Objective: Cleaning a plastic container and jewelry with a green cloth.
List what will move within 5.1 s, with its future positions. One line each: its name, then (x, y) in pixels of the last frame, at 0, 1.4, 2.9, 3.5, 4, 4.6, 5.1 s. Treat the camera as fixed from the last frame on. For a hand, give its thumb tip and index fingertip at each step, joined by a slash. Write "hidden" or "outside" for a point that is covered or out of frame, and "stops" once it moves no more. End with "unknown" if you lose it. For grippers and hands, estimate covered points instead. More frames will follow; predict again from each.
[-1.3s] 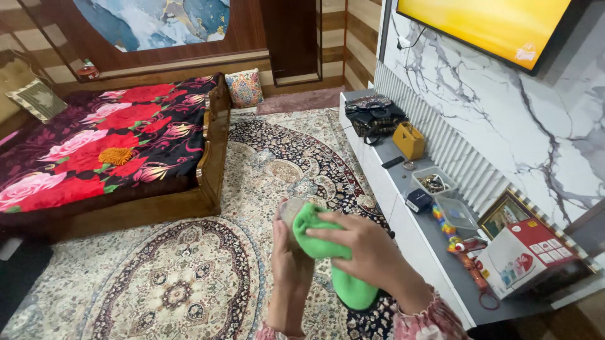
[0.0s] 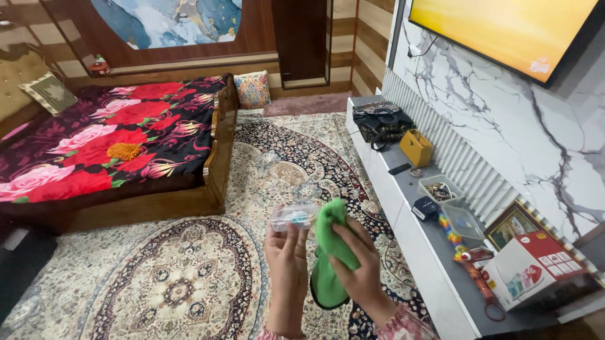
green cleaning cloth: (332, 253) (333, 251) (336, 240) (319, 262) (322, 246) (326, 251) (321, 247)
small clear jewelry box: (292, 217) (305, 231) (294, 218) (283, 206) (292, 214) (283, 223) (278, 215)
left hand: (293, 224)/(281, 207) (308, 252)/(309, 203) (298, 235)/(287, 198) (280, 222)/(276, 196) (293, 226)/(295, 199) (288, 234)/(260, 198) (281, 230)/(278, 196)
right hand: (331, 252)/(335, 226) (335, 255)/(339, 224) (330, 242)/(327, 206) (316, 264)/(308, 230) (319, 237)/(320, 205) (321, 250)/(316, 212) (314, 245)/(312, 211)

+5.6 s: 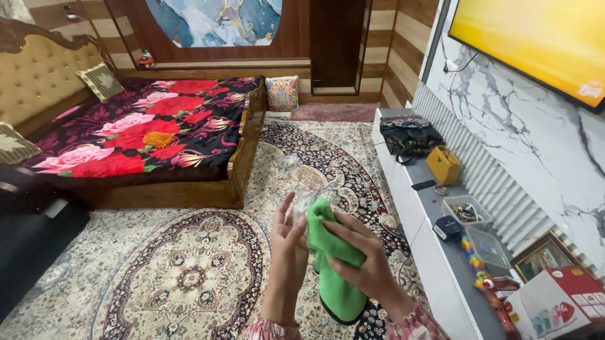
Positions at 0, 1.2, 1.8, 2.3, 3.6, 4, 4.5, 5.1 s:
green cleaning cloth: (336, 260) (334, 257) (277, 268) (247, 257) (315, 254) (322, 250) (348, 211) (373, 231)
small clear jewelry box: (303, 207) (281, 216) (216, 222) (201, 215) (271, 212) (276, 206) (317, 203) (315, 194)
left hand: (305, 219)/(293, 192) (299, 231)/(257, 192) (194, 233)/(215, 206) (189, 222)/(198, 203) (264, 222)/(279, 203) (275, 214)/(279, 203) (315, 209)/(310, 185) (322, 201)/(299, 178)
right hand: (330, 258)/(326, 221) (330, 251)/(320, 215) (268, 272)/(250, 237) (239, 262)/(227, 223) (306, 256)/(296, 220) (312, 248)/(303, 212) (342, 200)/(339, 172) (367, 223)/(344, 205)

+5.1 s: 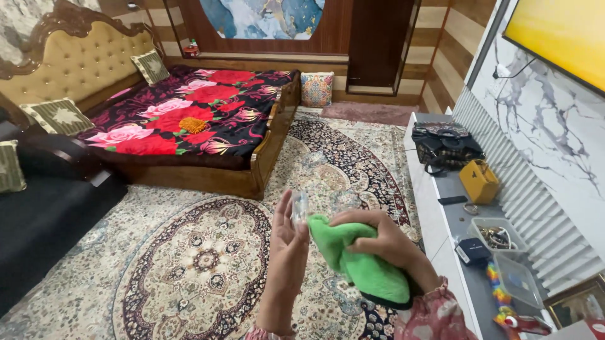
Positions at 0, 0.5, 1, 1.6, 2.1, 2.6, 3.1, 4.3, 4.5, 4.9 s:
green cleaning cloth: (359, 260) (359, 267) (382, 240) (373, 248) (359, 248) (357, 257) (342, 260) (345, 265) (351, 286) (401, 302)
small clear jewelry box: (300, 210) (306, 217) (327, 229) (326, 232) (314, 226) (303, 226) (304, 235) (316, 223) (321, 221) (382, 253)
left hand: (304, 220)/(287, 190) (307, 234)/(296, 201) (346, 250)/(308, 199) (348, 249)/(310, 200) (331, 239)/(303, 201) (323, 236)/(288, 200) (298, 225)/(312, 205) (320, 224)/(323, 202) (320, 229)/(321, 200) (385, 276)/(364, 229)
right hand: (354, 249)/(331, 226) (353, 258)/(335, 239) (390, 227)/(376, 199) (368, 236)/(359, 208) (354, 235)/(346, 211) (352, 244)/(340, 222) (337, 252)/(325, 217) (334, 246)/(336, 217) (334, 266)/(333, 234) (399, 277)/(406, 253)

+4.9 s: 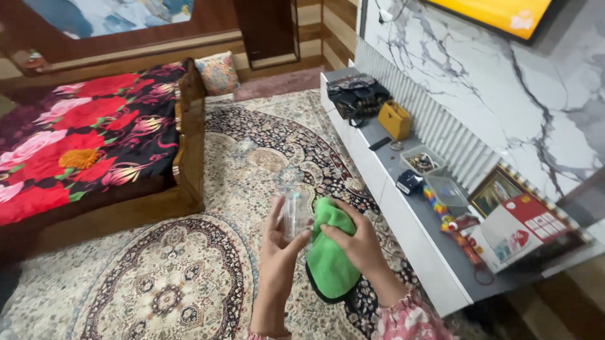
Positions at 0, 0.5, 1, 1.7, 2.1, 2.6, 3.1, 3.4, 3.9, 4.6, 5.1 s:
green cleaning cloth: (332, 249) (390, 234) (392, 184) (395, 183) (401, 184) (406, 198) (410, 209) (410, 217) (417, 210) (407, 146) (332, 126)
small clear jewelry box: (295, 214) (380, 172) (389, 145) (395, 157) (400, 169) (396, 153) stops
clear plastic lid with blue circle: (446, 191) (446, 191) (446, 191) (446, 191) (446, 191) (446, 191) (433, 199) (428, 207) (434, 192) (397, 126) (317, 106)
left hand: (309, 232)/(282, 196) (368, 199)/(365, 183) (382, 173)/(379, 172) (384, 177)/(379, 176) (390, 188)/(385, 187) (430, 215)/(430, 210) (426, 210)/(420, 203) (411, 231)/(423, 221) (422, 203)/(424, 200) (375, 131)/(393, 132) (280, 137)/(312, 125)
right hand: (324, 229)/(326, 205) (387, 210)/(390, 196) (391, 170)/(394, 166) (402, 170)/(407, 178) (408, 173)/(415, 181) (418, 187)/(423, 198) (422, 199)/(430, 209) (424, 205)/(428, 220) (428, 200)/(437, 211) (407, 139)/(430, 122) (324, 123)/(335, 95)

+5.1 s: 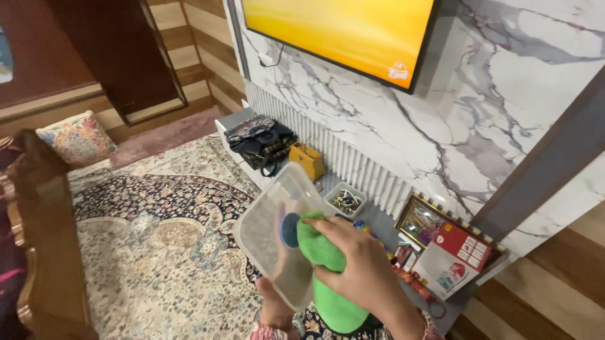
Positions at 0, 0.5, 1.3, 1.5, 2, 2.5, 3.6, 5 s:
green cleaning cloth: (333, 274) (309, 306) (328, 258) (326, 277) (327, 285) (323, 308) (340, 273) (310, 325)
clear plastic lid with blue circle: (287, 232) (278, 260) (340, 248) (314, 241) (291, 248) (281, 253) (314, 290) (285, 271)
left hand: (260, 327)/(287, 255) (241, 285)/(252, 241) (301, 266)/(295, 247) (280, 265)/(279, 244) (264, 276)/(261, 258) (261, 277)/(253, 254) (268, 268)/(272, 263) (215, 300)/(240, 270)
right hand: (316, 269)/(316, 220) (313, 315)/(276, 291) (332, 240)/(306, 218) (324, 275)/(290, 264) (326, 285)/(305, 247) (309, 298)/(299, 262) (330, 256)/(314, 226) (292, 329)/(257, 302)

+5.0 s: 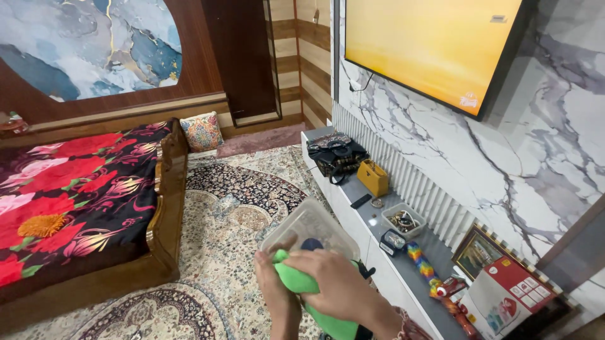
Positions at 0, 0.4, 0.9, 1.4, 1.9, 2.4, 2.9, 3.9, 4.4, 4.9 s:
green cleaning cloth: (317, 295) (319, 288) (303, 317) (321, 280) (338, 255) (310, 285) (357, 255) (353, 278) (345, 247) (341, 267)
clear plastic lid with blue circle: (311, 246) (331, 251) (290, 252) (278, 238) (316, 260) (307, 222) (333, 235) (315, 230) (320, 231) (335, 238)
left hand: (256, 252)/(279, 242) (273, 250)/(293, 244) (226, 250)/(252, 235) (221, 254)/(233, 242) (308, 275)/(315, 265) (277, 249)/(285, 224) (300, 249)/(311, 225) (279, 245)/(295, 227) (292, 247)/(305, 230) (312, 257)/(310, 242)
right hand: (302, 292)/(284, 260) (309, 273)/(289, 244) (310, 337)/(294, 305) (317, 294)/(304, 256) (332, 239)/(345, 195) (303, 267)/(320, 233) (358, 214)/(360, 197) (338, 245)/(334, 227) (338, 219)/(338, 201) (326, 238)/(335, 214)

